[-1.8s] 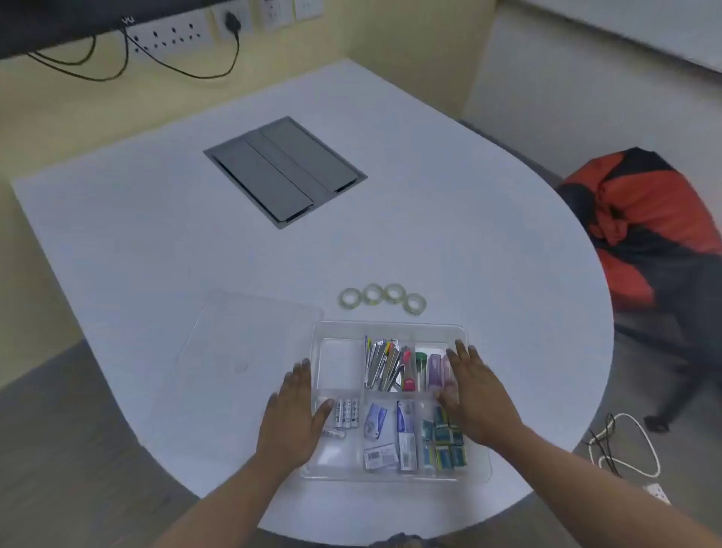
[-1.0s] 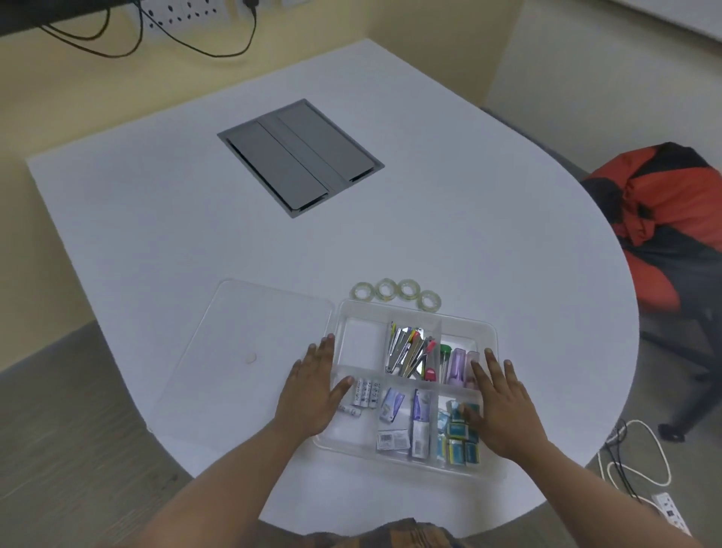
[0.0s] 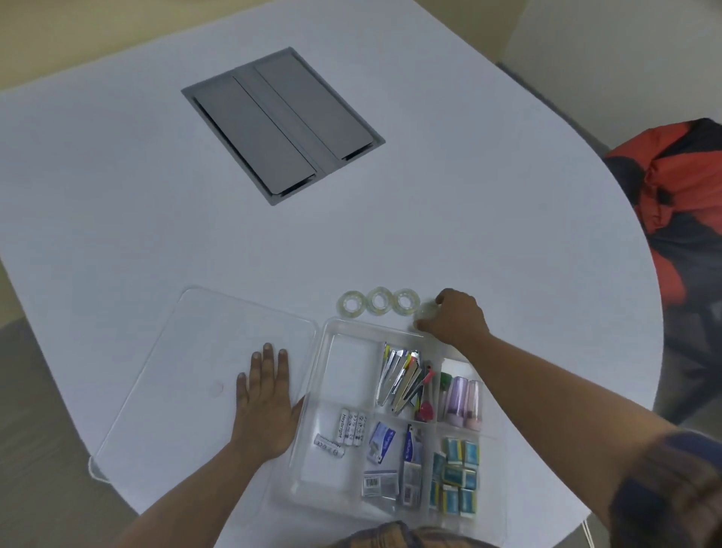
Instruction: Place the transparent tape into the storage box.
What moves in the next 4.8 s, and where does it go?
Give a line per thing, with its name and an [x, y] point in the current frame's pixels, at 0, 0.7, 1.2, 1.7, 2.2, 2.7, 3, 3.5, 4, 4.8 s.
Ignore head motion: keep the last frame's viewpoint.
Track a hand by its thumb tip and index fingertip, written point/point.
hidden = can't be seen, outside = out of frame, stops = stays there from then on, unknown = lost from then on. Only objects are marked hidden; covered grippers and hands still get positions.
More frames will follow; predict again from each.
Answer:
transparent tape roll: [428, 313] [377, 341] [350, 388] [360, 377] stops
transparent tape roll: [405, 301] [405, 301] [405, 301] [404, 300] [404, 299] [382, 318] [356, 377] [342, 373] stops
transparent tape roll: [352, 303] [352, 303] [352, 303] [352, 303] [352, 303] [352, 303] [352, 303] [352, 303] [351, 303] [356, 289]
left hand: [305, 392]/[275, 353] [301, 391]/[278, 352] [303, 392]/[277, 352] [302, 392]/[278, 353] [304, 389]/[279, 354] [302, 390]/[279, 350] [304, 390]/[278, 351] [304, 394]/[278, 349] [354, 310]/[343, 291] [365, 298]/[356, 275]
right hand: [415, 324]/[436, 309] [368, 358]/[376, 323] [364, 390]/[358, 372] [387, 304]/[385, 282] [405, 314]/[403, 286] [379, 337]/[384, 301] [357, 390]/[351, 362] [384, 364]/[388, 327] [405, 358]/[417, 320] [409, 357]/[416, 321]

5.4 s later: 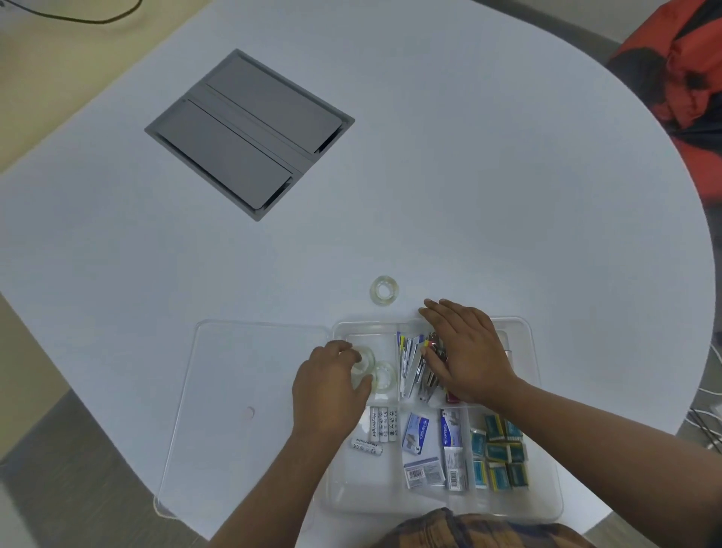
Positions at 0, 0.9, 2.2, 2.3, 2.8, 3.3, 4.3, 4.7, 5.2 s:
transparent tape roll: [360, 375] [360, 375] [360, 375] [360, 375] [360, 375] [360, 375] [360, 375] [358, 373] [379, 373]
transparent tape roll: [384, 290] [389, 289] [375, 336] [375, 336] [376, 336] [369, 342] [356, 339] stops
transparent tape roll: [361, 360] [356, 343] [356, 343] [356, 343] [356, 343] [356, 343] [356, 343] hidden hidden
clear compartment storage box: [438, 414] [438, 414] [443, 390] stops
left hand: [368, 375]/[358, 362] [387, 307]/[389, 266] [363, 353]/[336, 321] [336, 357]/[307, 331] [321, 388]/[295, 362] [329, 387]/[292, 360] [338, 391]/[294, 358] stops
right hand: [426, 344]/[425, 309] [427, 343]/[424, 309] [410, 341]/[409, 295] [408, 337]/[408, 295] [393, 354]/[389, 342] [413, 359]/[399, 363] [369, 342]/[371, 340] [358, 367]/[372, 358] [394, 348]/[384, 345]

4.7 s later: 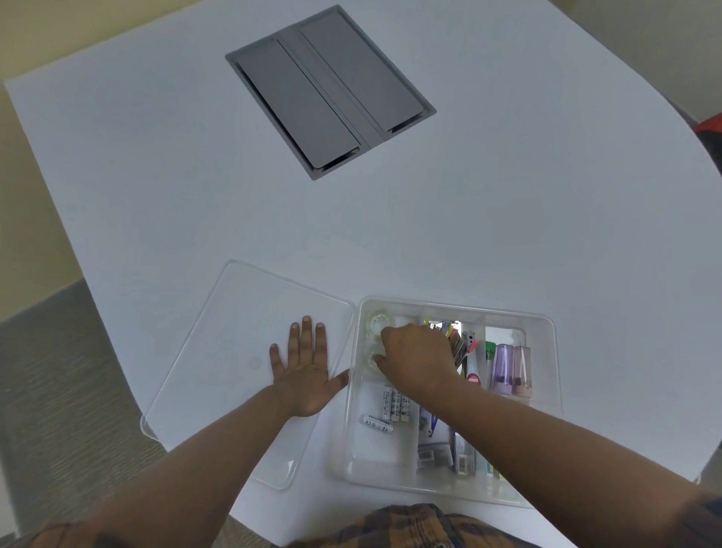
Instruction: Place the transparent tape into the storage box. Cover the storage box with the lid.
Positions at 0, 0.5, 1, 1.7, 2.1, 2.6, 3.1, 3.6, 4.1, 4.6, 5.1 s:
transparent tape roll: [376, 357] [396, 361] stops
clear plastic lid: [253, 366] [253, 366] [253, 366] [253, 366] [253, 366] [253, 366] [249, 371] [240, 358] [270, 302] [399, 271] [499, 267]
left hand: [349, 369]/[317, 324] [350, 369]/[316, 323] [350, 369]/[316, 323] [352, 374]/[318, 324] [352, 374]/[318, 324] [350, 372]/[316, 324] [337, 413]/[300, 365] [290, 418]/[294, 379] [242, 370]/[261, 303] [316, 281]/[382, 246] [385, 231]/[387, 163]
right hand: [377, 351]/[393, 346] [418, 344]/[408, 338] [412, 355]/[408, 348] [390, 348]/[382, 318] [391, 351]/[386, 332] [392, 357]/[389, 325] [430, 422]/[439, 365] [442, 433]/[457, 374] [461, 416]/[461, 364] [533, 312]/[583, 250] [645, 333]/[633, 322]

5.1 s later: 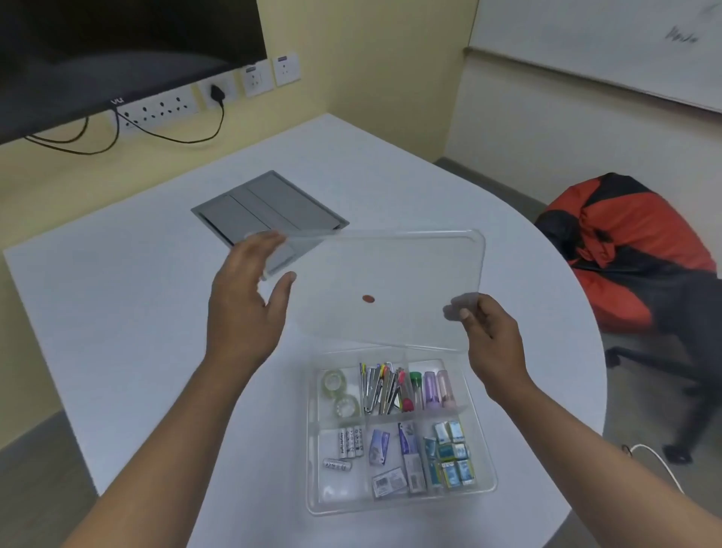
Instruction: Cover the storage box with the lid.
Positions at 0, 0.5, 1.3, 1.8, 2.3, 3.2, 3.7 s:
clear plastic lid: [371, 292] [394, 331] [392, 420] [392, 421] [390, 418] [385, 396] [384, 397]
left hand: [288, 270]/[281, 237] [302, 340]/[301, 328] [316, 429]/[301, 411] [328, 494]/[310, 387] [328, 497]/[310, 380] [321, 461]/[308, 360] [320, 419]/[310, 334]
right hand: [463, 313]/[452, 307] [485, 343]/[484, 317] [451, 414]/[471, 383] [470, 484]/[442, 376] [465, 482]/[441, 373] [447, 450]/[432, 352] [425, 405]/[436, 323]

